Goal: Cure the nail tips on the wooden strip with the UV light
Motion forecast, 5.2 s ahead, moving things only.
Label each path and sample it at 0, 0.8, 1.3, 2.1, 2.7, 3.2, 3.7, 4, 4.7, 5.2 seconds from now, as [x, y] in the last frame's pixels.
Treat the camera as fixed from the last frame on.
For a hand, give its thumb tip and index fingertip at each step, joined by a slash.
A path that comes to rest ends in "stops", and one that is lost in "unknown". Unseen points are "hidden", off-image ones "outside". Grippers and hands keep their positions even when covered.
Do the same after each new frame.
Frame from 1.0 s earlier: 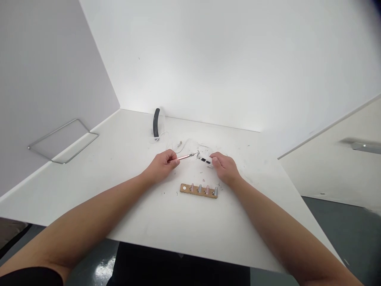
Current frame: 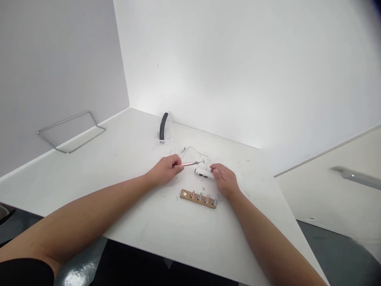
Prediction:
rose-gold holder wand: [186, 164] [186, 164] [185, 164] [184, 164] [182, 161] [182, 160] [182, 161] [183, 161] [179, 155] [179, 155]
nail tip on metal stand: [200, 162] [199, 160] [198, 161] [196, 161] [193, 156] [193, 154] [195, 155] [196, 155] [187, 189] [183, 192]
left hand: [183, 166]/[177, 169] [182, 165]/[178, 168] [182, 165]/[178, 168] [182, 165]/[178, 168] [180, 162]/[176, 165] [180, 161]/[176, 164] [180, 162]/[176, 165] [180, 162]/[176, 166] [177, 157]/[173, 161] [176, 158]/[174, 161]
right hand: [216, 170]/[211, 169] [204, 166]/[202, 151] [199, 164]/[197, 153] [195, 162]/[196, 148] [194, 158]/[198, 142] [194, 155]/[199, 140] [195, 156]/[201, 141] [197, 156]/[202, 141] [189, 187]/[183, 172] [186, 192]/[176, 184]

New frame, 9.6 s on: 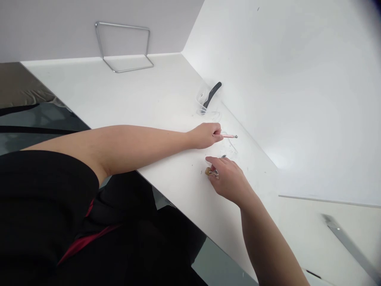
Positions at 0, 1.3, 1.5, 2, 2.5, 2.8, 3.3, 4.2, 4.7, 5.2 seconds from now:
rose-gold holder wand: [226, 136] [225, 136] [225, 136] [225, 136] [225, 136] [225, 136] [226, 136] [227, 137] [231, 146] [231, 149]
nail tip on metal stand: hidden [217, 174] [217, 174] [216, 173] [216, 173] [216, 173] [216, 172] [243, 159] [248, 151] [250, 152]
left hand: [222, 137]/[215, 138] [221, 136]/[216, 138] [222, 136]/[216, 138] [222, 137]/[216, 138] [222, 137]/[215, 138] [222, 137]/[215, 138] [222, 137]/[215, 138] [224, 138]/[216, 139] [228, 146]/[220, 148] [228, 148]/[220, 149]
right hand: [215, 174]/[207, 162] [221, 179]/[215, 161] [221, 178]/[214, 161] [220, 176]/[212, 162] [220, 175]/[213, 162] [220, 175]/[213, 163] [219, 173]/[213, 162] [245, 160]/[253, 147] [252, 153]/[260, 145] [250, 154]/[259, 144]

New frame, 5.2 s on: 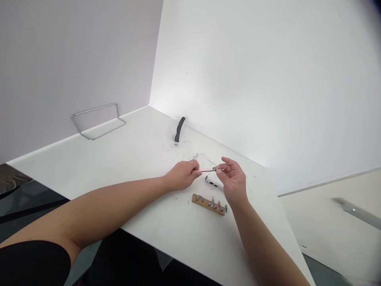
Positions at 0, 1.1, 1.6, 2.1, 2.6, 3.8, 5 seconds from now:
rose-gold holder wand: [204, 171] [198, 164] [196, 161] [197, 164] [197, 167] [198, 172] [198, 171]
nail tip on metal stand: [218, 168] [212, 161] [209, 158] [210, 162] [211, 168] [212, 176] [212, 175]
left hand: [200, 171]/[195, 174] [196, 167]/[191, 170] [194, 165]/[189, 168] [195, 167]/[191, 169] [195, 167]/[191, 170] [196, 171]/[193, 174] [197, 171]/[192, 173]
right hand: [218, 170]/[223, 159] [226, 191]/[226, 178] [219, 187]/[219, 178] [222, 183]/[220, 176] [226, 185]/[223, 179] [230, 184]/[223, 180] [234, 182]/[224, 179]

